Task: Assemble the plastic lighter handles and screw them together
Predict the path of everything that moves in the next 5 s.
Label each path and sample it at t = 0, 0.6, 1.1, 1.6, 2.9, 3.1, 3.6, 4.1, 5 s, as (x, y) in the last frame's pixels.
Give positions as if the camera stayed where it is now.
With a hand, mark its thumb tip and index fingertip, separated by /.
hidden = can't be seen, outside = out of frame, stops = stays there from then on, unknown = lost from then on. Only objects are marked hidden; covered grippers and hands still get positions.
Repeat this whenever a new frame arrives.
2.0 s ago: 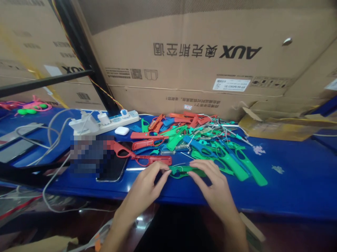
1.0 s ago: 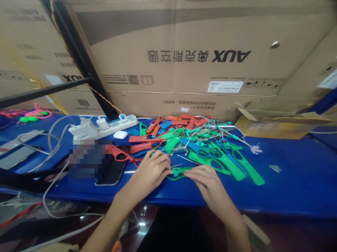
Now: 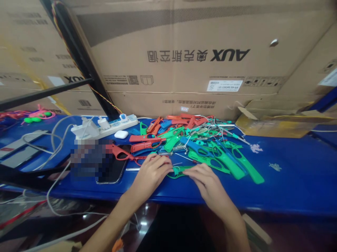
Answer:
left hand: (172, 168)/(173, 170) (171, 174)/(180, 173) (168, 182)/(181, 175) (174, 178)/(171, 166) (173, 179)/(170, 170) (174, 178)/(170, 169) (173, 179)/(170, 167) (173, 178)/(170, 168) (173, 176)/(168, 158)
right hand: (192, 175)/(181, 175) (192, 175)/(180, 174) (187, 181)/(180, 176) (179, 183)/(180, 169) (178, 180)/(174, 171) (177, 180)/(174, 172) (177, 181)/(174, 171) (178, 181)/(173, 171) (178, 185)/(177, 174)

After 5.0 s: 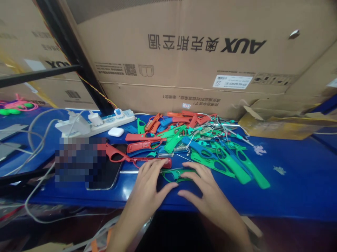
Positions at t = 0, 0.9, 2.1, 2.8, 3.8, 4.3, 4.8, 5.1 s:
small clear lighter fuel tank: hidden hidden (173, 172) (174, 178) (177, 181) stops
left hand: (175, 181)/(170, 161) (170, 161)/(171, 159) (178, 174)/(179, 169) (180, 181)/(178, 174) (178, 181)/(179, 182) (178, 180)/(180, 180) stops
right hand: (181, 191)/(180, 179) (240, 164)/(232, 162) (248, 160)/(246, 161) (193, 171)/(192, 172) (186, 179)/(183, 184) (187, 178)/(183, 181) stops

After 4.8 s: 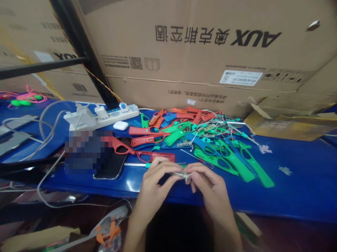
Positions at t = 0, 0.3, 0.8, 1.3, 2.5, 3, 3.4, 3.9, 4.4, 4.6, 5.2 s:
small clear lighter fuel tank: (182, 175) (180, 174) (178, 171) (200, 166) (199, 170) (196, 171) stops
left hand: (182, 175)/(184, 173) (182, 174)/(184, 173) (182, 174)/(176, 166) (196, 177)/(205, 163) (181, 168)/(186, 167) (181, 170)/(188, 169) (180, 171)/(187, 170) (181, 171)/(186, 172) (180, 172)/(185, 174) (179, 172)/(184, 175) (180, 172)/(183, 173)
right hand: (190, 172)/(186, 173) (192, 172)/(187, 175) (199, 169)/(191, 163) (202, 172)/(198, 161) (194, 173)/(191, 169) (190, 173)/(189, 170) (190, 173)/(189, 170) (190, 175)/(188, 171) (189, 176)/(184, 173) (189, 177)/(184, 173) (190, 176)/(187, 173)

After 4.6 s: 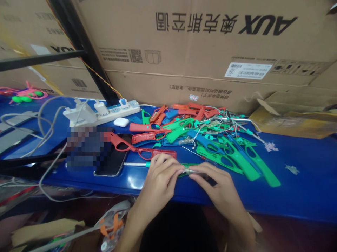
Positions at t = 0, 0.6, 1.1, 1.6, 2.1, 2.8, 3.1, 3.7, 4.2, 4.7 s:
small clear lighter fuel tank: (195, 172) (197, 171) (196, 172) (199, 166) (197, 167) (197, 169) (196, 169) (194, 168) (196, 171) (197, 173)
left hand: (181, 170)/(186, 173) (182, 170)/(185, 171) (182, 168)/(186, 173) (179, 172)/(179, 164) (182, 174)/(177, 164) (182, 174)/(180, 167) (183, 175)/(180, 167) (183, 175)/(180, 167) (180, 170)/(177, 157) (182, 135)/(182, 133)
right hand: (191, 175)/(186, 171) (193, 174)/(189, 171) (191, 174)/(188, 173) (195, 167)/(193, 161) (195, 168)/(192, 167) (196, 170)/(191, 170) (196, 171)/(191, 167) (194, 175)/(187, 172) (195, 175)/(193, 174) (199, 176)/(196, 177)

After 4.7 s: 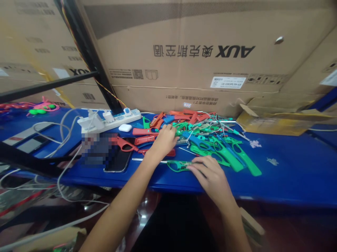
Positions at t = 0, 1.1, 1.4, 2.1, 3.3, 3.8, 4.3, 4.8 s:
green plastic handle cover half: (176, 130) (171, 144) (185, 155) (227, 142) (184, 162) stops
left hand: (177, 136)/(177, 134) (170, 154)/(165, 145) (191, 163)/(185, 147) (201, 172)/(202, 165) (162, 162)/(165, 150) (163, 163)/(168, 159) stops
right hand: (191, 166)/(189, 169) (197, 160)/(194, 166) (205, 160)/(202, 150) (220, 154)/(222, 146) (193, 168)/(191, 160) (192, 167)/(189, 159) stops

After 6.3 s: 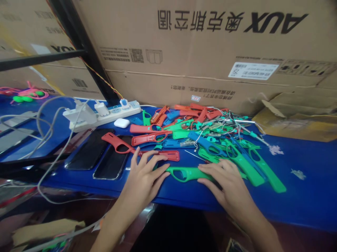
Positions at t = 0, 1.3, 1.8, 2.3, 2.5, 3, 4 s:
green lighter body half with metal nozzle: (187, 175) (180, 198) (186, 221) (203, 226) (205, 225) (223, 230) outside
green plastic handle cover half: (191, 173) (183, 197) (188, 227) (205, 231) (208, 235) (219, 233) outside
left hand: (166, 172)/(171, 168) (136, 225)/(142, 189) (177, 185)/(191, 189) (209, 189)/(225, 197) (214, 196)/(222, 201) (242, 238)/(237, 247) outside
right hand: (199, 178)/(198, 170) (197, 212)/(193, 201) (184, 238)/outside (193, 236)/(184, 223) (198, 250)/(190, 234) (250, 181)/(214, 175) outside

